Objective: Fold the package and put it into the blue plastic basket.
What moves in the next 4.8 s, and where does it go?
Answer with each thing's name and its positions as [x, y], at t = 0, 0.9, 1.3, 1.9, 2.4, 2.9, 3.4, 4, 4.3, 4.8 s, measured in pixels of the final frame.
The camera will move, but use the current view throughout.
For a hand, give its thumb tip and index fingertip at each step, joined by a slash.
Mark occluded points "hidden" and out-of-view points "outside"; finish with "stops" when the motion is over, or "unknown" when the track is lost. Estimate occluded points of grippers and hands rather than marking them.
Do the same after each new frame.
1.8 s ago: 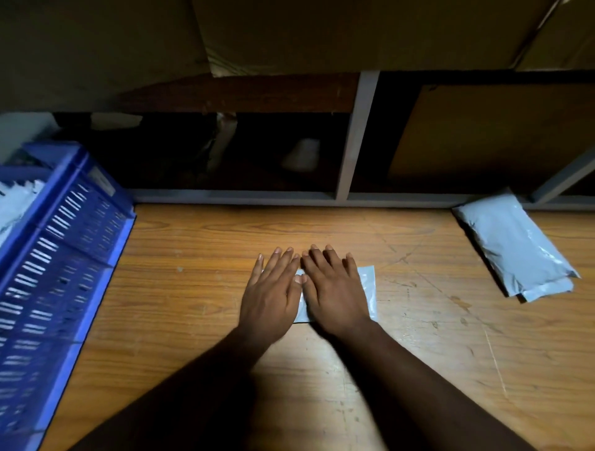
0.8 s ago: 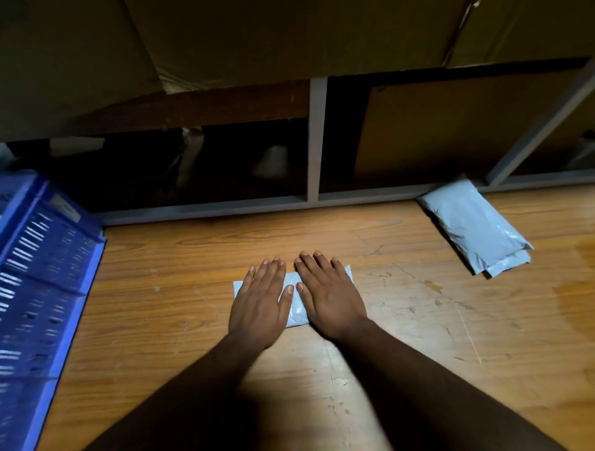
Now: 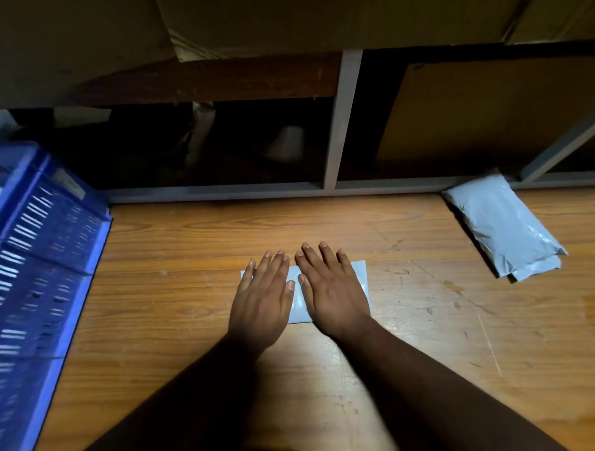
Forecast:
white plastic mailer package: [303, 294] [302, 296] [300, 297] [304, 306] [304, 292] [309, 288] [304, 286] stops
left hand: [288, 283]/[284, 260] [294, 287]/[288, 262] [293, 293]/[280, 263] [277, 300]/[259, 288] [264, 322]/[267, 310] [284, 284]/[278, 256] [282, 278]/[279, 258] [302, 278]/[296, 257] [300, 273]/[294, 253] [291, 276]/[276, 244]
right hand: [305, 277]/[303, 256] [303, 287]/[306, 260] [314, 291]/[318, 263] [332, 303]/[334, 264] [341, 322]/[341, 308] [293, 287]/[292, 266] [293, 285]/[289, 262] [311, 277]/[311, 254] [310, 275]/[310, 252] [318, 276]/[322, 249]

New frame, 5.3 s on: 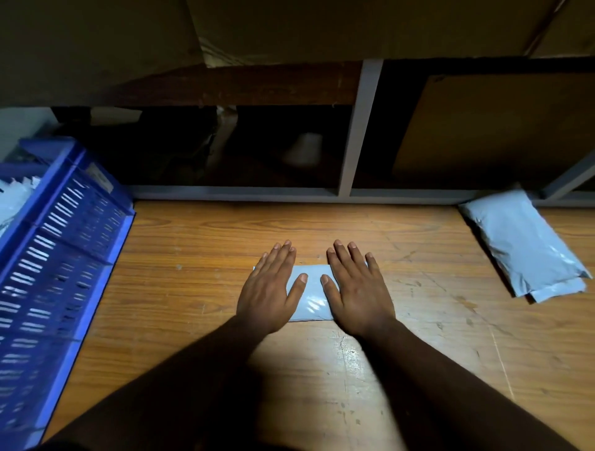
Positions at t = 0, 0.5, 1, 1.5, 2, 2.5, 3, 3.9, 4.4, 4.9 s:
white plastic mailer package: [313, 293] [318, 298] [315, 298] [315, 294] [312, 311] [247, 309] outside outside outside outside
left hand: [303, 274]/[292, 247] [305, 282]/[293, 252] [299, 286]/[287, 255] [308, 282]/[304, 260] [294, 299]/[286, 269] [223, 298]/[227, 290] outside outside outside outside/[17, 315]
right hand: [327, 277]/[334, 249] [336, 284]/[333, 260] [339, 288]/[344, 259] [320, 283]/[321, 259] [332, 297]/[343, 278] [298, 302]/[289, 293] outside outside outside outside

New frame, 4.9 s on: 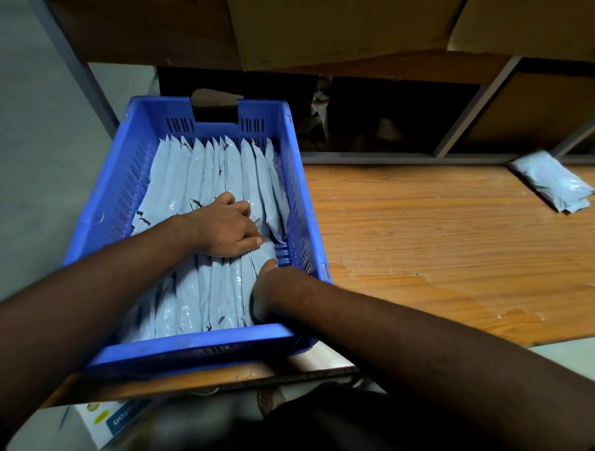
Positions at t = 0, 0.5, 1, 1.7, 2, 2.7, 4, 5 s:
white plastic mailer package: [263, 270] [255, 270] [268, 281] hidden hidden hidden hidden hidden
white plastic mailer package: [550, 179] [550, 179] [550, 179] [550, 179] [550, 179] [505, 196] [442, 227] [442, 227]
left hand: [262, 240]/[257, 241] [262, 239]/[258, 239] [283, 196]/[292, 185] [486, 183]/[486, 175] [532, 200]/[530, 187] [532, 185]/[527, 173] [449, 202]/[432, 196] [450, 214]/[438, 202]
right hand: [263, 295]/[273, 260] [248, 303]/[259, 294] [333, 202]/[321, 187] [528, 193]/[518, 183] [555, 206]/[561, 190] [530, 210]/[533, 187] [455, 201]/[443, 193] [459, 215]/[445, 203]

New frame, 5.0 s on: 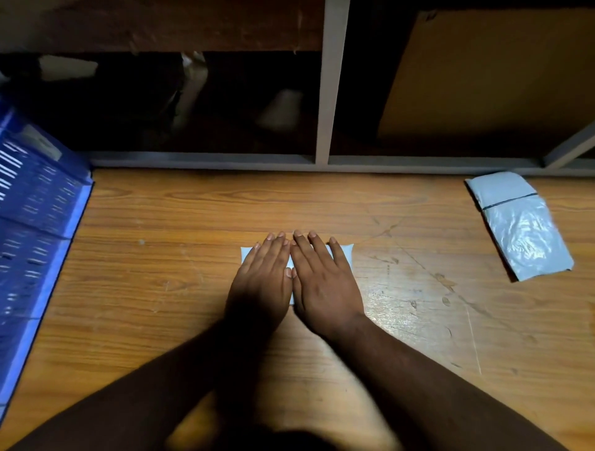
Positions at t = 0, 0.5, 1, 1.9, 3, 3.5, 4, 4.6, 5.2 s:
white plastic mailer package: [296, 274] [294, 272] [295, 275] [298, 277] [309, 276] [308, 275] [307, 275] [312, 275] [308, 272]
left hand: [284, 267]/[282, 241] [282, 264]/[282, 244] [284, 258]/[279, 234] [289, 261]/[282, 237] [273, 306]/[275, 295] [296, 268]/[294, 244] [300, 267]/[295, 243] [308, 261]/[305, 239] [297, 267]/[300, 245]
right hand: [296, 271]/[296, 244] [301, 260]/[298, 237] [302, 253]/[307, 230] [297, 261]/[301, 234] [333, 315]/[334, 297] [303, 271]/[306, 245] [303, 271]/[303, 242] [320, 261]/[324, 235] [307, 267]/[307, 243]

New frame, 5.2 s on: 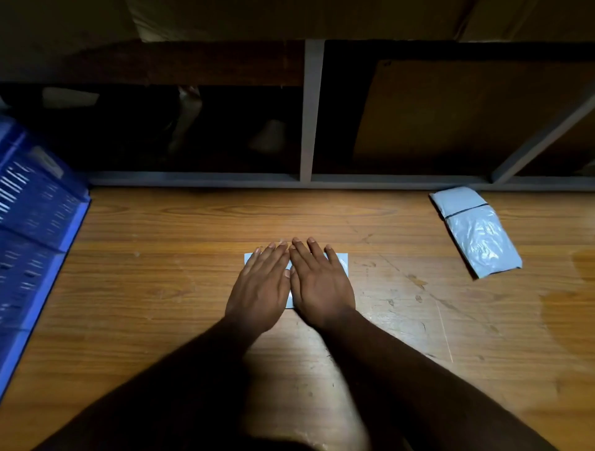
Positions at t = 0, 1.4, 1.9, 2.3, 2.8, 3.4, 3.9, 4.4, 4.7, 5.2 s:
white plastic mailer package: [295, 280] [102, 267] outside outside outside outside outside outside outside hidden
left hand: [285, 271]/[287, 253] [66, 253]/[74, 190] outside outside outside outside outside outside outside [277, 274]/[292, 261]
right hand: [294, 271]/[293, 251] [82, 277]/[98, 245] outside outside outside outside outside outside outside [304, 306]/[299, 306]

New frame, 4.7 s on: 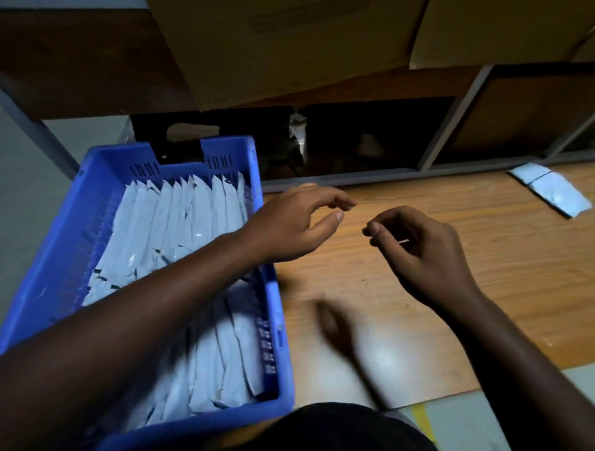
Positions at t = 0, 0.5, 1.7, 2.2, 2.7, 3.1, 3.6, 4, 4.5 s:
white mailer package with black stripe: [551, 189] [551, 189] [454, 239] [443, 248] [437, 247] [432, 249] [435, 247] [434, 249] [432, 251]
left hand: [338, 211]/[349, 202] [483, 215]/[483, 209] [457, 234]/[441, 219] [452, 237]/[430, 224] [444, 232]/[426, 220] [433, 234]/[418, 222] [432, 240]/[417, 225] [432, 243]/[413, 228] [421, 242]/[411, 229]
right hand: [376, 225]/[372, 228] [521, 227]/[518, 227] [474, 253]/[464, 239] [466, 248]/[454, 234] [451, 232]/[437, 220] [441, 234]/[431, 218] [439, 237]/[428, 223] [439, 241]/[429, 223] [461, 240]/[447, 224]

